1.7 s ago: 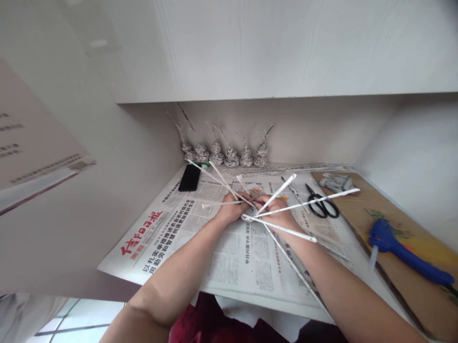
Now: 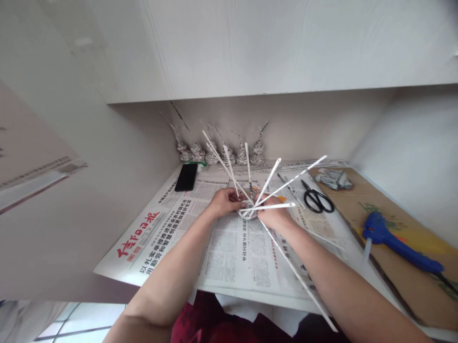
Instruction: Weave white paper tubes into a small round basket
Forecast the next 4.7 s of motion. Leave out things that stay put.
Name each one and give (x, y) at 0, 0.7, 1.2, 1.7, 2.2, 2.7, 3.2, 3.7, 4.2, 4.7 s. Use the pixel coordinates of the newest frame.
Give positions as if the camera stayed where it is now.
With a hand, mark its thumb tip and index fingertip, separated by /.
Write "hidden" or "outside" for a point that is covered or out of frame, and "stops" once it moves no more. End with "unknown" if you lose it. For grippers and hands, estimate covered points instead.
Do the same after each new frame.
left hand: (247, 206)/(244, 200) (244, 203)/(245, 199) (246, 199)/(244, 201) (254, 205)/(254, 202) (251, 203)/(251, 200) (252, 203)/(251, 200) (251, 201)/(249, 198) (246, 199)/(245, 196) (245, 203)/(246, 199) (249, 205)/(247, 204)

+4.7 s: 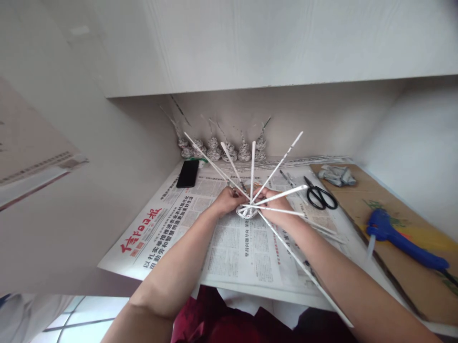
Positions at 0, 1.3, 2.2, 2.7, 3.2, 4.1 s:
left hand: (252, 202)/(249, 200) (245, 192)/(245, 193) (254, 193)/(248, 195) (254, 194)/(251, 192) (252, 192)/(250, 191) (248, 189)/(245, 190)
right hand: (258, 203)/(251, 198) (250, 195)/(251, 192) (254, 193)/(257, 193) unknown

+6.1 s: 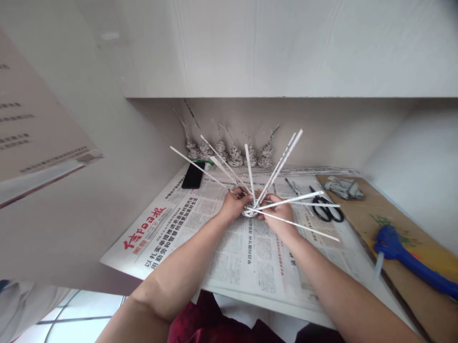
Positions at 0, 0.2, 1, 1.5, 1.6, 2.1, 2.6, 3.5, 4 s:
left hand: (256, 197)/(251, 196) (251, 192)/(248, 193) (255, 195)/(252, 195) (256, 202)/(255, 195) (253, 205)/(254, 195) (254, 209)/(258, 199) (256, 203)/(256, 200) stops

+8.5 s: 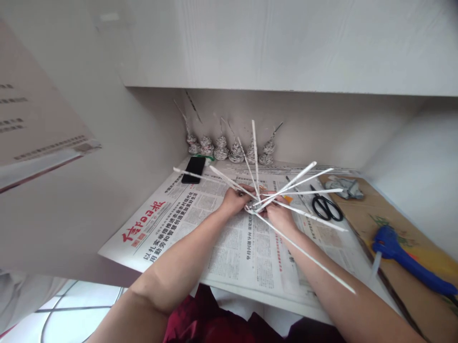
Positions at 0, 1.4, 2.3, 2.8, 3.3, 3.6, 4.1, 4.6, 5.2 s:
woven paper-tube basket with long spokes: (254, 206) (255, 206) (255, 207) (256, 209) (257, 214) (255, 218) (255, 223) (255, 216) (253, 214)
left hand: (256, 195)/(255, 192) (251, 198)/(254, 194) (255, 190)/(252, 192) (252, 200)/(253, 194) (252, 211)/(258, 210) (252, 214)/(255, 211) (255, 220)/(256, 220) (257, 208)/(254, 201) (259, 201)/(258, 197)
right hand: (259, 195)/(261, 196) (260, 197)/(260, 196) (262, 197)/(261, 197) (261, 199)/(260, 201) (257, 204)/(257, 203) (255, 204)/(254, 204) (252, 208)/(252, 206) (256, 203)/(255, 202) (256, 200)/(256, 200)

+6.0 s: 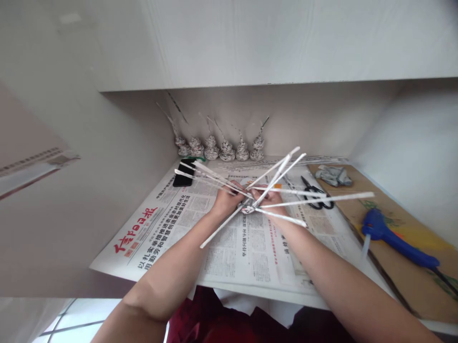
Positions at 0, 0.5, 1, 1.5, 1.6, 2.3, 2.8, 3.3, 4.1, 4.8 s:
left hand: (248, 192)/(244, 193) (241, 186)/(238, 187) (246, 191)/(244, 190) (246, 194)/(244, 194) (245, 192)/(243, 193) (246, 194)/(246, 192) (248, 194)/(247, 193) (245, 194)/(246, 193) (246, 195)/(248, 195) (249, 198)/(248, 198)
right hand: (252, 191)/(251, 190) (247, 202)/(246, 188) (251, 191)/(252, 189) (256, 187)/(257, 191) (252, 189)/(256, 190) (253, 191)/(253, 192) (260, 186)/(259, 194) (253, 191)/(252, 191) (251, 193)/(253, 195) (253, 195)/(251, 194)

